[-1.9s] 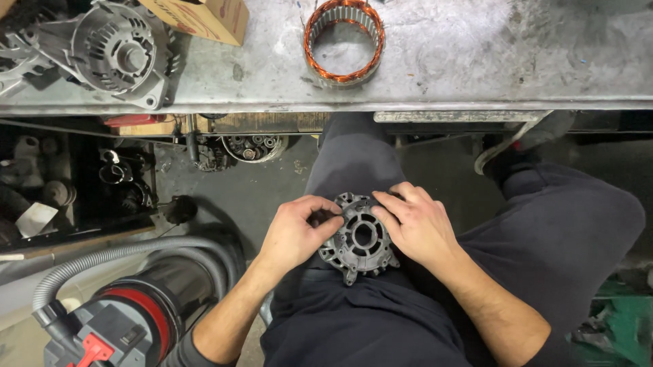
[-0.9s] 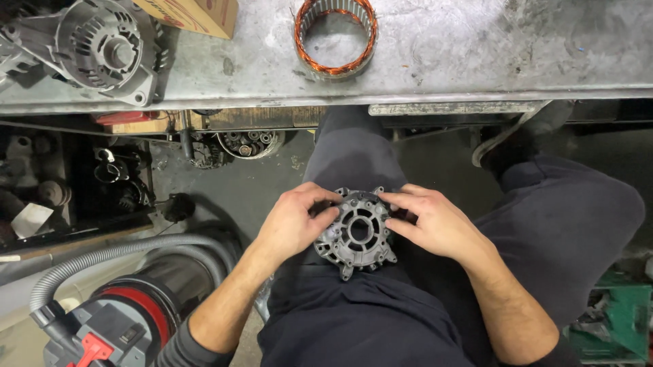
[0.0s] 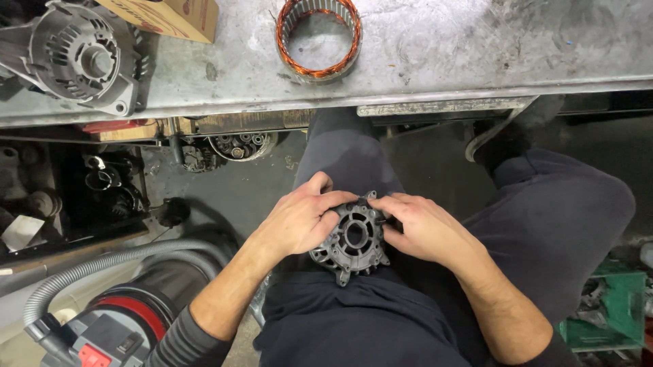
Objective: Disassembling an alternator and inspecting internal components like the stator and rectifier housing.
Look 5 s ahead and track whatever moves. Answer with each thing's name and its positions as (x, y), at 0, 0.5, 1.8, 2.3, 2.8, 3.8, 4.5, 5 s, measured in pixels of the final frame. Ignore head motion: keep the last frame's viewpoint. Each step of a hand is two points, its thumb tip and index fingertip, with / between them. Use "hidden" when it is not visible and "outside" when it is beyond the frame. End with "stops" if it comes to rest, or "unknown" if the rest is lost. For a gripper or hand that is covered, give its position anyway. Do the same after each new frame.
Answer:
gray aluminum alternator rectifier housing: (353, 234) (350, 233) hidden hidden hidden (494, 166) (487, 165) (476, 173)
curved black plastic insulator strip: (361, 202) (353, 199) hidden hidden hidden (516, 116) (513, 113) (504, 132)
left hand: (333, 216)/(352, 197) (325, 218)/(335, 183) unknown
right hand: (384, 230)/(368, 202) (385, 228)/(381, 195) unknown

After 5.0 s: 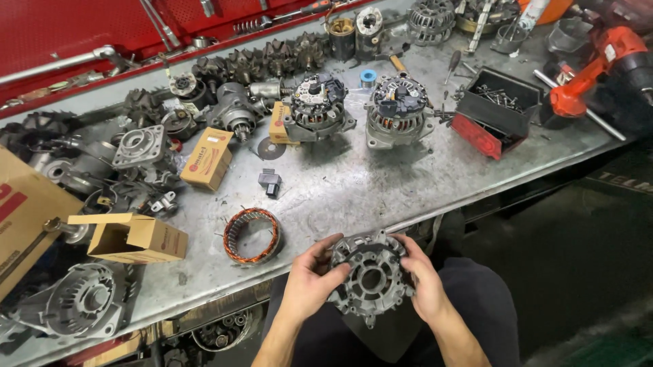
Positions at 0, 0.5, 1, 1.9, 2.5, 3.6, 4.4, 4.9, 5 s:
gray aluminum alternator rectifier housing: (369, 277) (366, 287) (381, 251) (365, 267) (353, 288) (334, 293) (341, 307) (338, 300) (339, 300)
curved black plastic insulator strip: (371, 248) (368, 269) hidden hidden (347, 260) (347, 281) (347, 293) (336, 276) (339, 277)
left hand: (349, 267)/(344, 237) (358, 273)/(351, 252) (348, 284)/(333, 237) (325, 263)/(342, 258) (320, 262)/(327, 261) (317, 261)/(319, 275) (316, 262)/(319, 278) (299, 263)/(314, 278) (301, 265)/(315, 279)
right hand: (406, 261)/(388, 236) (380, 263)/(374, 255) (368, 287)/(390, 280) (357, 293)/(371, 287) (383, 265)/(372, 251) (355, 296)/(350, 284) (350, 300)/(347, 286) (357, 287)/(355, 265) (357, 286)/(356, 266)

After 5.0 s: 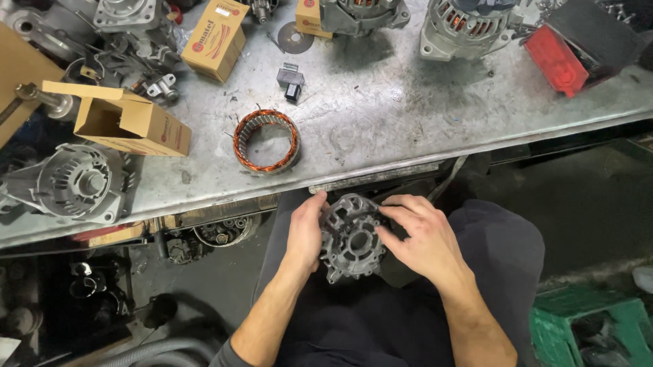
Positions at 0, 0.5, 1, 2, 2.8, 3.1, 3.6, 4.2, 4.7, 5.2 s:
gray aluminum alternator rectifier housing: (354, 239) (340, 222) (348, 234) (358, 259) (356, 266) (357, 273) (355, 276) (365, 273) (362, 285) (329, 307)
curved black plastic insulator strip: (360, 215) (382, 241) (406, 212) hidden hidden hidden hidden hidden hidden hidden
left hand: (318, 193)/(329, 211) (295, 194)/(309, 204) (302, 218)/(325, 207) (319, 223)/(361, 213) (322, 228)/(363, 216) (330, 234)/(373, 220) (337, 238)/(375, 223) (363, 224)/(343, 221) (360, 235)/(333, 244) (336, 263)/(340, 256)
right hand: (379, 229)/(382, 208) (393, 226)/(399, 214) (404, 216)/(408, 203) (393, 225)/(391, 209) (358, 246)/(367, 222) (349, 258)/(348, 241) (347, 264)/(351, 245) (389, 243)/(374, 238) (372, 249)/(363, 250) (342, 287)/(330, 273)

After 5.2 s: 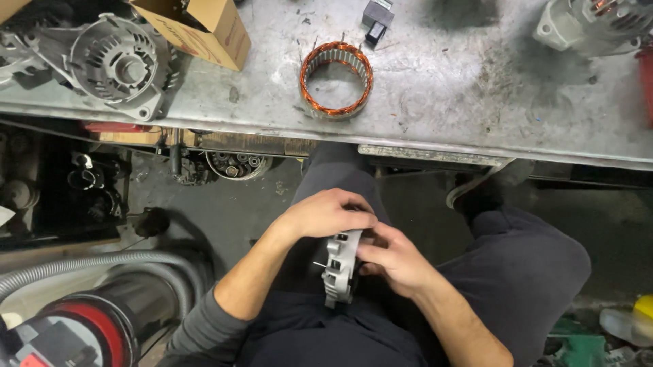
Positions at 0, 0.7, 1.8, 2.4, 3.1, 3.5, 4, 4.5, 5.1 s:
gray aluminum alternator rectifier housing: (343, 263) (378, 260) (398, 250) (392, 257) (388, 255) stops
curved black plastic insulator strip: hidden (452, 261) (379, 268) (411, 229) (405, 226) (405, 222) (403, 223) (404, 224) (384, 218)
left hand: (367, 223)/(367, 218) (398, 227)/(364, 223) (389, 245)/(393, 239) (388, 237)/(382, 232) (390, 230)/(397, 222) (392, 226)/(398, 221) (394, 229)/(395, 226) (393, 231)/(393, 226) (377, 220)/(382, 216)
right hand: (361, 248)/(350, 232) (438, 277)/(451, 265) (360, 270)/(370, 255) (424, 251)/(431, 240) (419, 239)/(428, 228) (416, 246)/(416, 223) (413, 252)/(413, 229) (413, 250)/(416, 232) (413, 242)/(412, 226)

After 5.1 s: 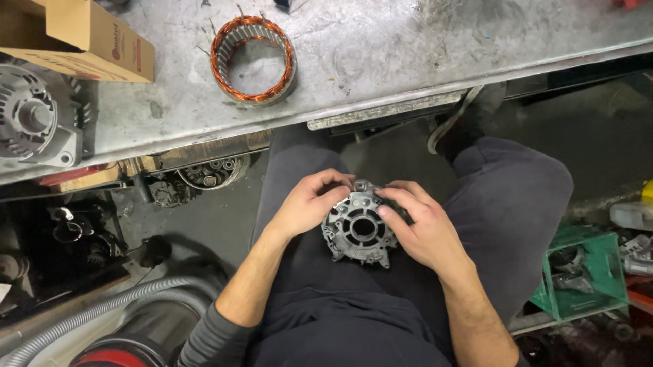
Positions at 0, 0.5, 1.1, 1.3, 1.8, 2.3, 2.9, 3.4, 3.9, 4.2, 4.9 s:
gray aluminum alternator rectifier housing: (361, 225) (363, 226) (361, 223) (362, 225) (362, 226) (364, 229) (366, 227) (399, 70) (414, 29) stops
curved black plastic insulator strip: (352, 190) (349, 189) (343, 189) (343, 193) (340, 196) (340, 203) (343, 202) (361, 49) (378, 18) (385, 17) outside
left hand: (346, 192)/(352, 187) (341, 196)/(345, 190) (341, 195)/(345, 182) (338, 202)/(343, 188) (335, 212)/(347, 196) (340, 214)/(344, 202) (336, 263)/(353, 195) (361, 99)/(383, 23) (382, 60)/outside (403, 69)/(391, 5) (385, 14)/outside
right hand: (383, 209)/(380, 192) (383, 202)/(379, 190) (384, 200)/(380, 190) (386, 200)/(383, 193) (386, 201)/(383, 191) (380, 208)/(388, 200) (386, 223)/(386, 197) (428, 59)/(436, 28) (438, 16)/outside (441, 13)/outside (450, 16)/(464, 13)

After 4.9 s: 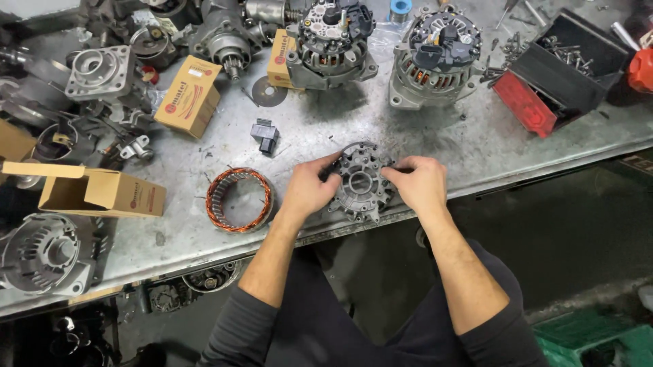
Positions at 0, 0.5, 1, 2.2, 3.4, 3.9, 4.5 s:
curved black plastic insulator strip: (343, 152) (350, 155) (356, 155) (380, 167) hidden hidden hidden
left hand: (334, 173)/(337, 150) (332, 174)/(339, 155) (336, 170)/(338, 157) (356, 222)/(346, 154) (358, 219)/(345, 151) (355, 219)/(344, 152) (372, 210)/(339, 152)
right hand: (386, 168)/(397, 163) (390, 173)/(397, 160) (388, 173)/(396, 159) (395, 179)/(387, 162) (389, 186)/(387, 156) (386, 197)/(387, 156) (383, 192)/(379, 162)

